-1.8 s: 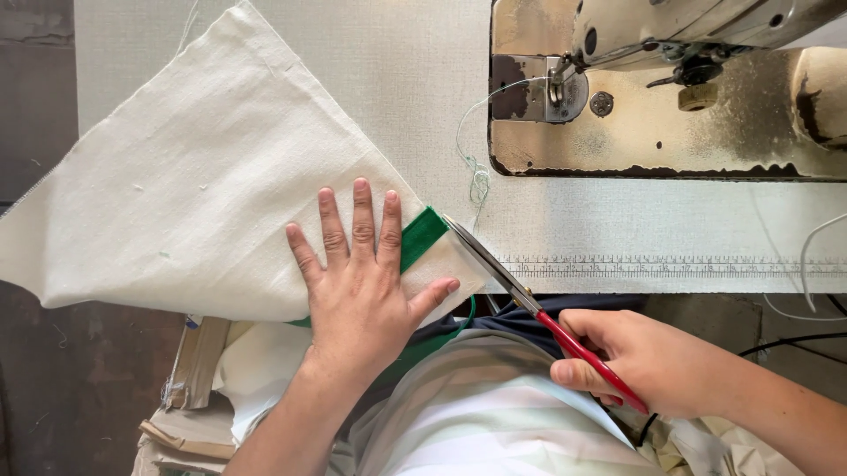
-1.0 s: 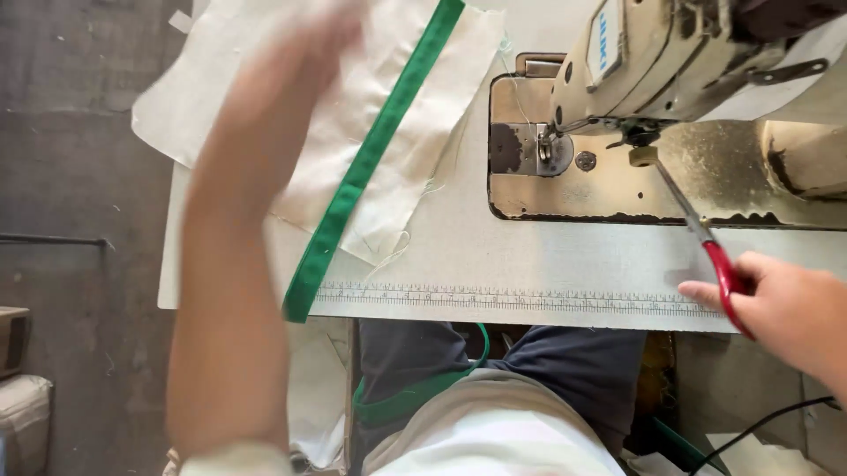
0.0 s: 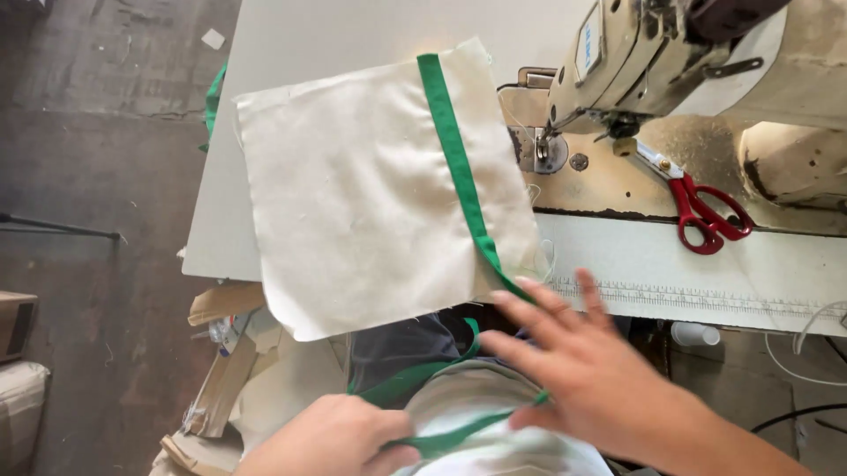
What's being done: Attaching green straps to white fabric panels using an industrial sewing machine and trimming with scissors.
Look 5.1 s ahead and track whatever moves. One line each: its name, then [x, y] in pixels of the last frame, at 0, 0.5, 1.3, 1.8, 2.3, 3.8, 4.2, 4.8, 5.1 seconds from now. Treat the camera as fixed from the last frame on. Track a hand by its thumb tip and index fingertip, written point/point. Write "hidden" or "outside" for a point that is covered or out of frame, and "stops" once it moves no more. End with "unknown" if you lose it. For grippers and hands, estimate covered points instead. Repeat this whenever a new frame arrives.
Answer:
white fabric panel: [384, 192] [384, 192] [384, 192] [384, 192] [376, 172] [379, 160] [380, 168] [374, 171] [373, 176]
green strap: [483, 245] [493, 251] [421, 238] [450, 222] [454, 229] [464, 237] [465, 238] [461, 226] [460, 225]
red pen: hidden hidden hidden hidden hidden hidden [806, 279] [525, 195] [517, 206]
left hand: [419, 455]/[383, 457] [327, 443]/[290, 428] [398, 55]/[398, 53] [408, 68]/[398, 62] [440, 166]/[432, 132] [463, 221]/[450, 167] [470, 234]/[451, 168] [470, 239]/[450, 159] [470, 237]/[449, 160]
right hand: [518, 431]/[493, 355] [490, 442]/[440, 371] [436, 263]/[422, 260] [463, 255]/[455, 250] [464, 262]/[456, 253] unknown

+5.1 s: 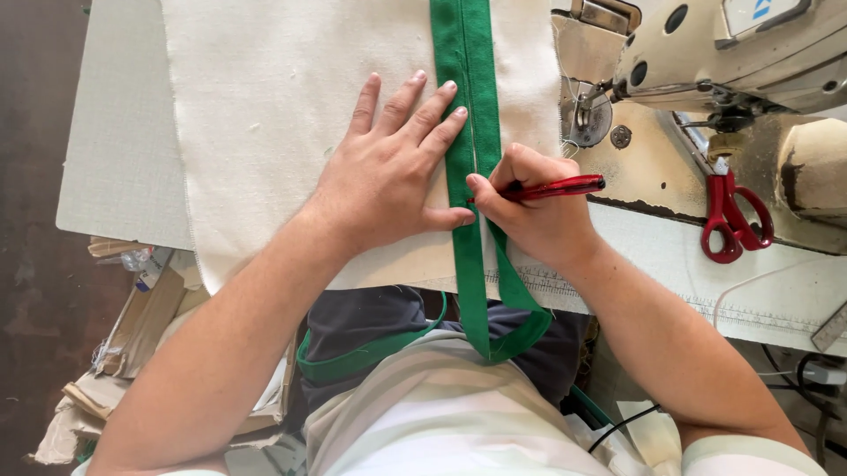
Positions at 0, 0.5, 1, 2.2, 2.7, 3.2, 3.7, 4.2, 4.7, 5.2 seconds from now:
white fabric panel: [351, 112] [352, 107] [370, 139] [516, 255] [601, 265] [626, 271] [628, 270] [645, 270] stops
green strap: [463, 201] [465, 200] [488, 222] [435, 265] [528, 257] [572, 261] [574, 248] [580, 269] [575, 264] [587, 272]
red-handled scissors: [721, 186] [721, 186] [721, 186] [721, 186] [755, 154] stops
red pen: [543, 190] [579, 173] [846, 302] outside stops
left hand: [474, 219]/[463, 109] [476, 222]/[465, 108] [517, 181]/[495, 100] [453, 271]/[463, 220] [538, 287]/[556, 219] [577, 274]/[591, 219] [575, 273]/[584, 225] [569, 282]/[613, 244] [576, 286]/[595, 249] [576, 279]/[626, 234]
right hand: [476, 178]/[513, 199] [499, 169]/[531, 185] [813, 313]/[825, 327] [548, 309]/[576, 254] [718, 156]/[755, 121] [600, 218]/[613, 190] [614, 196]/[621, 200] [735, 225]/[731, 221] [631, 204]/[634, 191] [646, 209]/[652, 194]

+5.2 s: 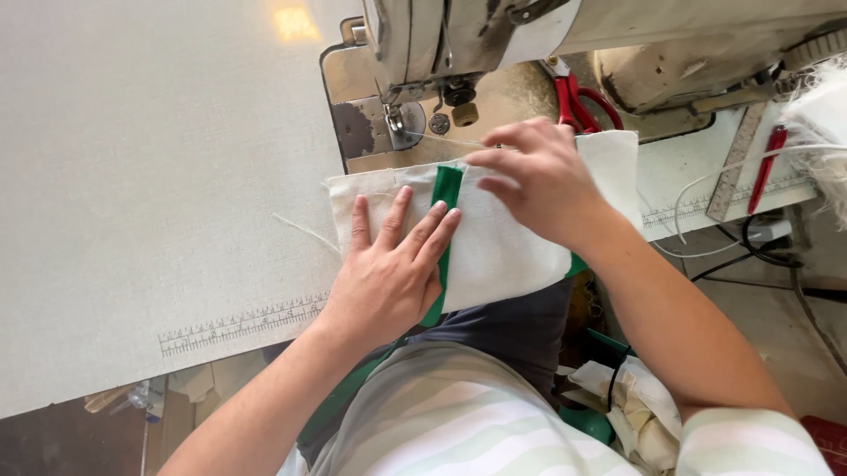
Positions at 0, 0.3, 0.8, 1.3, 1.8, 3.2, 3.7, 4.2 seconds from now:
white fabric panel: [487, 238] [487, 237] [489, 231] [480, 202] [485, 216] [476, 203] [473, 204] [481, 222]
green strap: [442, 258] [442, 259] [435, 222] [433, 243] [429, 246] [421, 237] [418, 239] [419, 245]
left hand: [439, 267]/[457, 212] [441, 265]/[452, 219] [442, 271]/[445, 227] [418, 229]/[407, 178] [415, 248]/[405, 190] [417, 225]/[396, 152] [412, 218]/[389, 145] [415, 221]/[395, 150]
right hand: [479, 178]/[475, 165] [494, 164]/[493, 165] [619, 252]/[613, 217] [433, 225]/[425, 159] [430, 238]/[412, 176] [415, 210]/[400, 153] [408, 197]/[395, 143] [426, 167]/[423, 129]

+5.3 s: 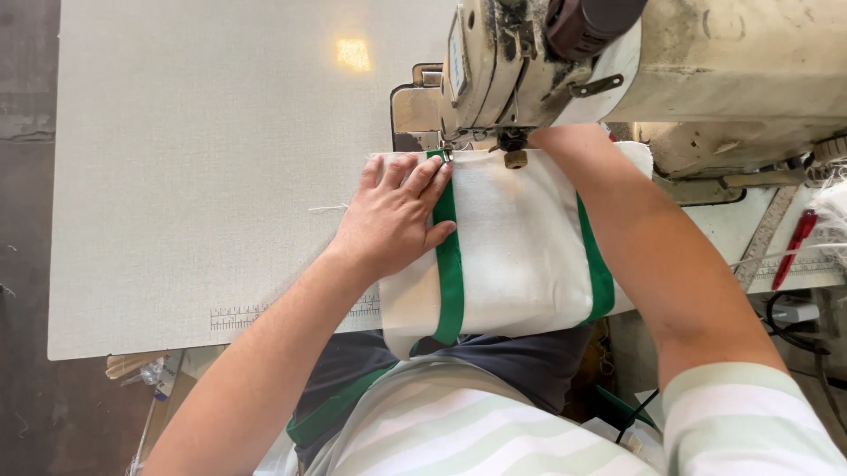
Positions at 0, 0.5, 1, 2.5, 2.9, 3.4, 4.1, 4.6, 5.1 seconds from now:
white fabric panel: [503, 245] [515, 240] [518, 235] [513, 249] [512, 243] [512, 238] [513, 227] [509, 197] [513, 197]
green strap: [449, 264] [453, 260] [452, 255] [486, 266] [457, 265] [450, 261] [451, 247] [449, 211] [451, 206]
left hand: [453, 225]/[447, 172] [458, 223]/[449, 170] [458, 218]/[447, 168] [448, 347]/[435, 328] [418, 253]/[422, 225] [425, 262]/[437, 225] [457, 279]/[444, 221] [458, 232]/[442, 174] [459, 261]/[444, 193]
right hand: [541, 148]/[548, 154] [737, 171]/[752, 161] [721, 190]/[722, 179] [508, 301]/[490, 287] [471, 313]/[456, 303] [459, 319]/[443, 304] [472, 316]/[461, 269] [474, 266]/[461, 220] [481, 287]/[468, 263]

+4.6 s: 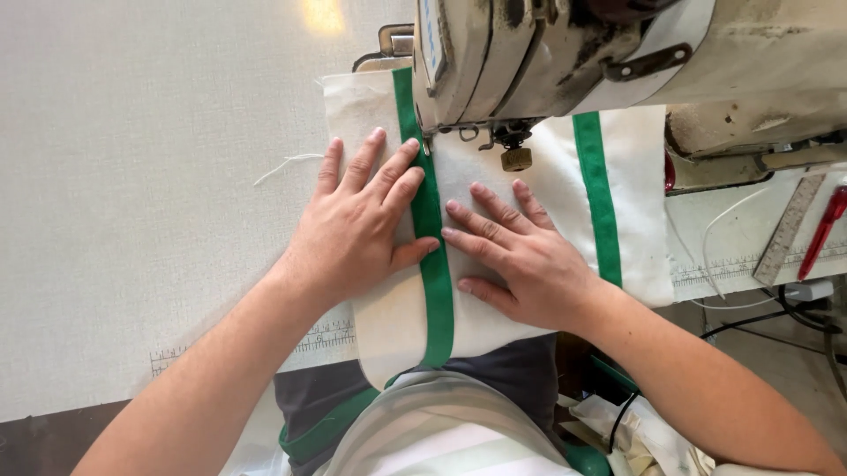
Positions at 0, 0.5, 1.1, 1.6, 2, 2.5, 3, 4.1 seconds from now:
white fabric panel: [500, 198] [505, 200] [503, 217] [506, 214] [503, 207] [496, 179] [484, 146] [488, 158]
green strap: [427, 218] [430, 214] [428, 222] [431, 240] [430, 240] [425, 218] [421, 189] [424, 201]
left hand: [440, 243]/[418, 170] [442, 280]/[421, 196] [434, 312]/[398, 203] [444, 287]/[426, 215] [450, 297]/[428, 224] [445, 278]/[424, 190] [439, 238]/[418, 145] [439, 252]/[418, 191]
right hand: [461, 282]/[442, 229] [470, 311]/[453, 284] [446, 399]/[434, 394] [445, 415]/[439, 414] [470, 321]/[467, 291] [453, 304]/[443, 237] [450, 257]/[438, 190] [481, 315]/[453, 288]

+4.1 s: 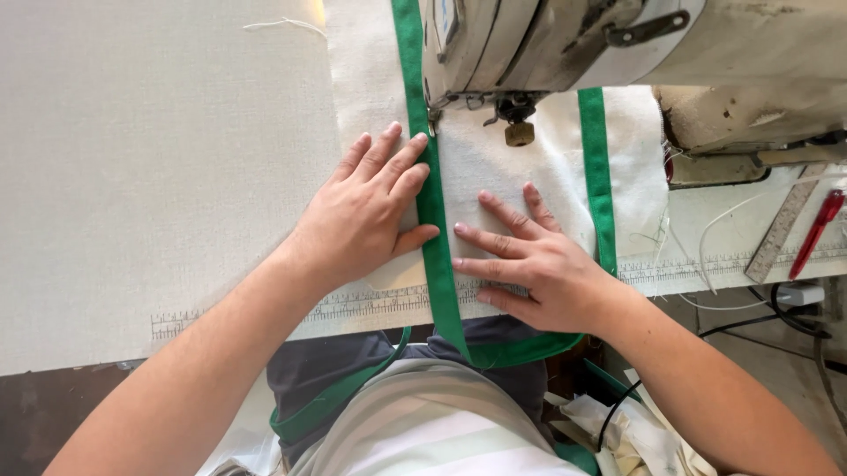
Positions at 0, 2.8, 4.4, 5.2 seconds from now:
white fabric panel: [492, 139] [480, 143] [319, 89] [310, 46]
green strap: [429, 178] [420, 125] [277, 149] [278, 125]
left hand: [440, 229]/[424, 170] [435, 154]/[423, 65] [415, 172]/[419, 153] [414, 154]/[417, 124]
right hand: [479, 292]/[453, 264] [739, 229]/[734, 155] [704, 180]/[749, 151] unknown

